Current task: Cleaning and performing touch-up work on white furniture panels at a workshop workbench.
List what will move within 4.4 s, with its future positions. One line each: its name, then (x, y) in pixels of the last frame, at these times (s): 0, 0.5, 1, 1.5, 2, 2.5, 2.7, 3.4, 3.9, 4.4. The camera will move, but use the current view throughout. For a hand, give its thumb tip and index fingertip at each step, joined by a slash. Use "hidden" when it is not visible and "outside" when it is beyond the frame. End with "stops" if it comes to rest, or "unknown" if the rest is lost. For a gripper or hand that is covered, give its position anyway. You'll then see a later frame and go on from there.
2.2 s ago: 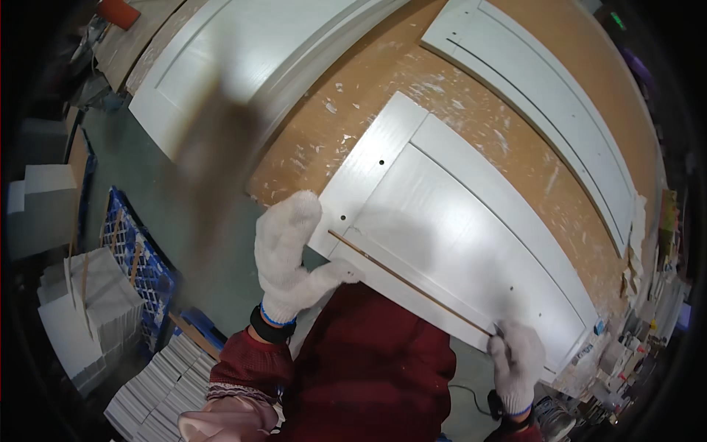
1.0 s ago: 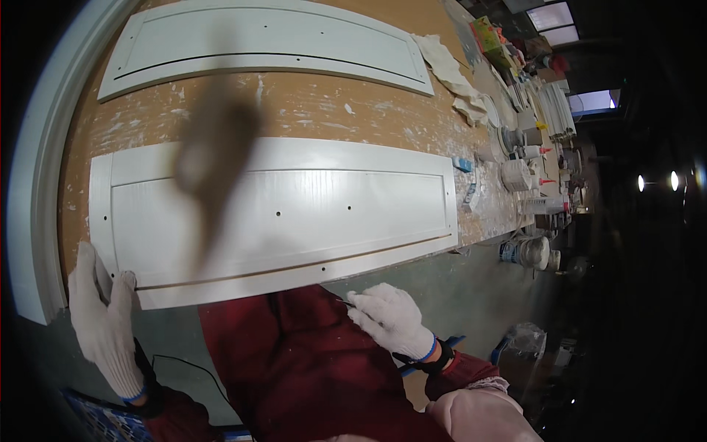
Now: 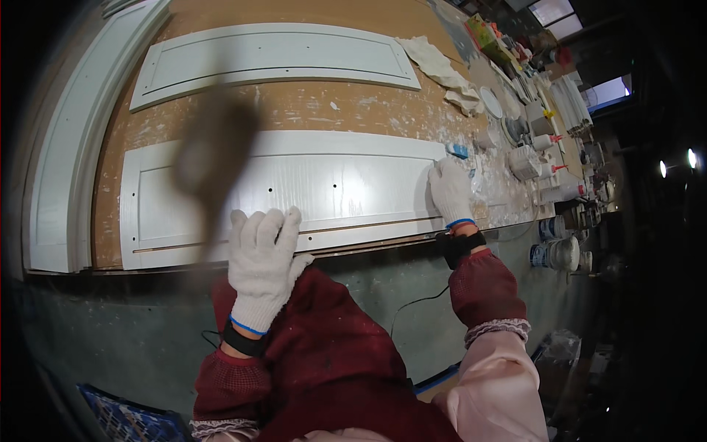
white furniture panel with brown groove and drilled holes: (289, 194) (287, 193) (288, 192) (286, 191) (286, 197) (291, 208) (291, 215) (289, 193) (272, 186) (282, 188)
flat metal scraper blade: (397, 201) (382, 183) (368, 166) (358, 157) (377, 196) (403, 209) (406, 211) (388, 187) (373, 115) (373, 115)
left hand: (297, 262)/(291, 214) (301, 262)/(294, 214) (302, 260)/(294, 215) (299, 262)/(295, 216) (236, 300)/(227, 281) (211, 286)/(199, 258) (218, 280)/(206, 249) (244, 266)/(218, 236) (142, 262)/(114, 251) (125, 238)/(127, 255)
right hand: (428, 169)/(434, 172) (417, 169)/(425, 168) (371, 175)/(374, 166) (358, 173)/(356, 163) (389, 204)/(383, 195) (412, 222)/(406, 202) (415, 228)/(408, 205) (399, 192)/(388, 182) (434, 180)/(445, 154) (440, 196)/(451, 191)

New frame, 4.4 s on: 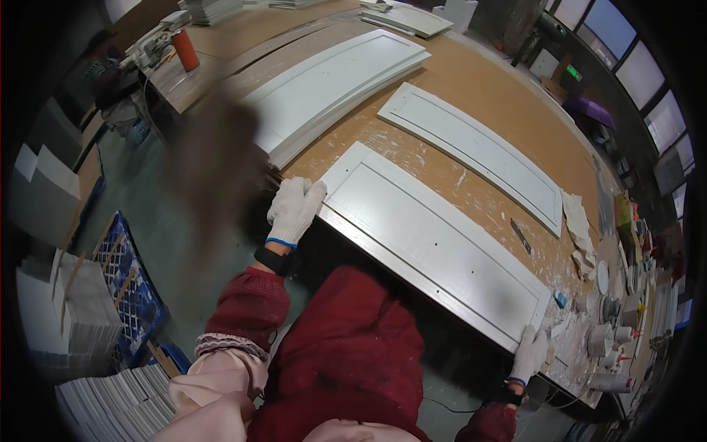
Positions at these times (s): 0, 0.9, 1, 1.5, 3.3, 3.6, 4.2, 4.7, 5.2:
white furniture panel with brown groove and drilled holes: (440, 245) (430, 261) (440, 271) (426, 263) (453, 257) stops
small blue touch-up filler stick: (560, 298) (560, 298) (560, 298) (560, 298) (587, 309) (599, 315) (588, 304) (592, 309) (570, 330)
left hand: (315, 184)/(300, 195) (257, 216)/(285, 196) (254, 236)/(288, 203) (306, 201)/(306, 197) (426, 304)/(450, 275) (434, 308)/(456, 278) (451, 313)/(450, 277) stops
right hand: (527, 328)/(536, 330) (537, 366)/(539, 361) (537, 365)/(538, 361) (540, 358)/(531, 358) (576, 308)/(582, 299) (594, 314)/(602, 307) (585, 304)/(587, 300) (594, 308)/(594, 305) (569, 332)/(576, 325)

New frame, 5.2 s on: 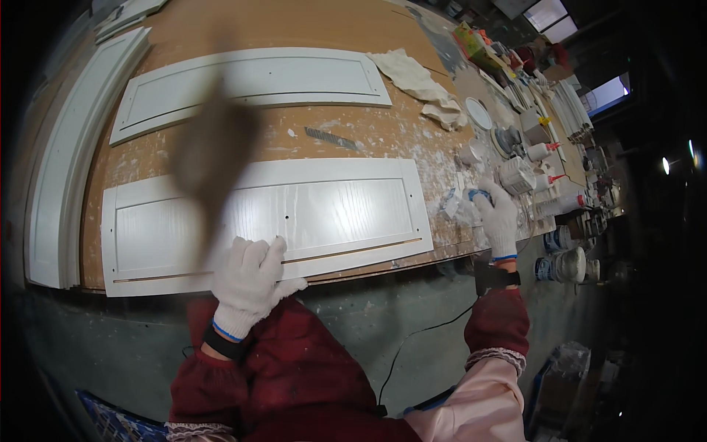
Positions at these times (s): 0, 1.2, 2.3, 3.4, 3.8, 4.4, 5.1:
white furniture panel with brown groove and drilled holes: (270, 223) (268, 232) (266, 257) stops
small blue touch-up filler stick: (477, 194) (456, 212) (428, 191) (417, 198) (410, 190) (410, 202) (415, 216)
left hand: (304, 284)/(277, 245) (288, 300)/(272, 259) (262, 328)/(247, 281) (268, 323)/(248, 279) stops
right hand: (477, 196)/(481, 184) (452, 213)/(454, 201) (426, 195)/(425, 180) (411, 200)/(415, 189) (405, 190)/(410, 178) (406, 201)/(409, 190) (411, 217)/(413, 206)

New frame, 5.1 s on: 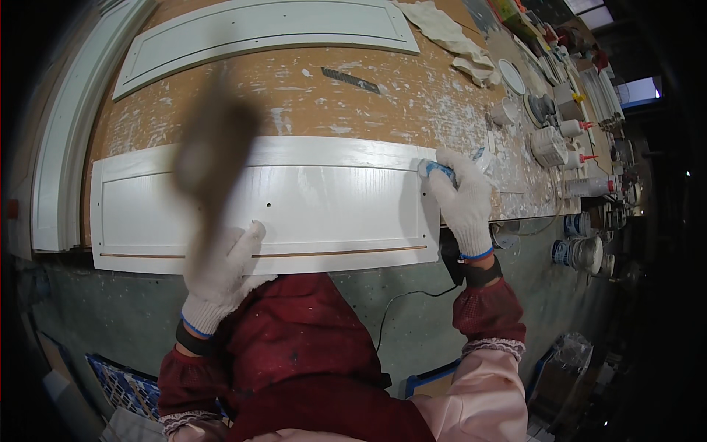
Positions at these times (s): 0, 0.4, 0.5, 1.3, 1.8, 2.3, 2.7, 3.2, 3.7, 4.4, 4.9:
white furniture panel with brown groove and drilled holes: (267, 204) (266, 204) (267, 204) (269, 187) stops
small blue touch-up filler stick: (437, 169) (436, 167) (436, 169) (438, 158) (435, 156) (435, 178) (441, 194) (439, 201) (441, 211) (446, 222) (441, 238)
left hand: (272, 278)/(253, 230) (273, 277)/(253, 230) (273, 277)/(253, 230) (273, 266)/(256, 215) (277, 266)/(255, 214) (277, 263)/(255, 212) (276, 262)/(256, 210) (275, 262)/(256, 209) stops
right hand: (433, 170)/(436, 158) (429, 170)/(435, 153) (429, 170)/(436, 153) (434, 161)/(436, 146) (429, 157)/(432, 144) (431, 179)/(434, 164) (439, 197)/(440, 178) (437, 205)/(438, 185) (439, 214)/(441, 195) (441, 225)/(442, 203) (437, 240)/(441, 221)

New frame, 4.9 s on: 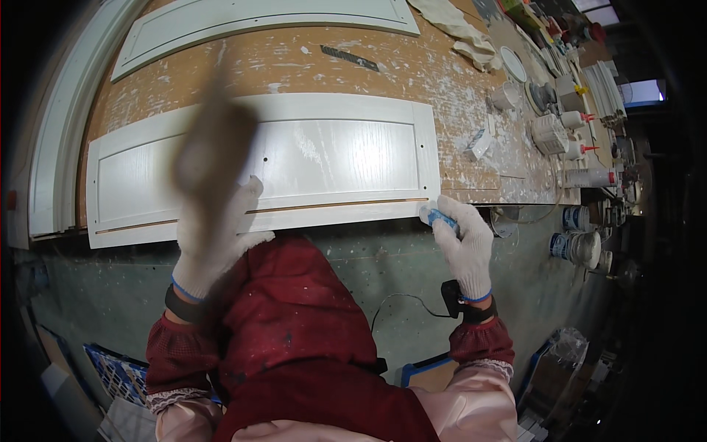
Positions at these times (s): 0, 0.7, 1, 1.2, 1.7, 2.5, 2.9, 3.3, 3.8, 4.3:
white furniture panel with brown groove and drilled holes: (265, 161) (266, 161) (265, 161) (265, 161) (267, 162) (252, 160) (218, 146) (192, 148) (207, 130) (210, 131)
small blue touch-up filler stick: (441, 219) (439, 212) (439, 228) (438, 216) (452, 225) (461, 224) (384, 188) (130, 238) (89, 229) (91, 220)
left hand: (265, 237)/(253, 183) (265, 237)/(256, 183) (265, 236)/(254, 183) (266, 236)/(255, 182) (269, 237)/(255, 184) (272, 235)/(258, 187) (292, 208)/(274, 162) (255, 194)/(230, 162) (270, 179)/(257, 154) (273, 177)/(264, 154)
right hand: (436, 220)/(441, 201) (437, 214)/(443, 194) (433, 229)/(438, 208) (436, 220)/(443, 201) (448, 229)/(455, 209) (457, 222)/(461, 207) (384, 196)/(390, 164) (138, 253)/(119, 215) (91, 238)/(81, 220) (92, 231)/(85, 212)

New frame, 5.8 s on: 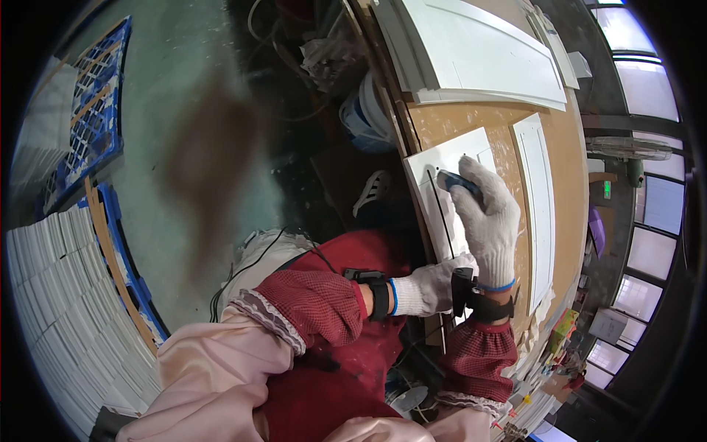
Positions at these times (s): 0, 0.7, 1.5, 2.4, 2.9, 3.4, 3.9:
white furniture panel with brown groove and drilled holes: (464, 230) (459, 230) (459, 228) (478, 229) (470, 225) (464, 227) (459, 225)
small blue touch-up filler stick: (457, 183) (454, 178) (462, 188) (454, 180) (459, 188) (506, 196) (501, 144)
left hand: (462, 296)/(472, 288) (454, 298)/(470, 283) (450, 292)/(468, 283) (419, 215)/(410, 172) (411, 232)/(402, 227) (427, 250)/(417, 258) (426, 252)/(420, 254)
right hand: (454, 189)/(461, 165) (450, 185)/(458, 161) (458, 194)/(463, 171) (454, 185)/(459, 163) (456, 196)/(457, 171) (501, 200)/(506, 182) (499, 146)/(504, 133)

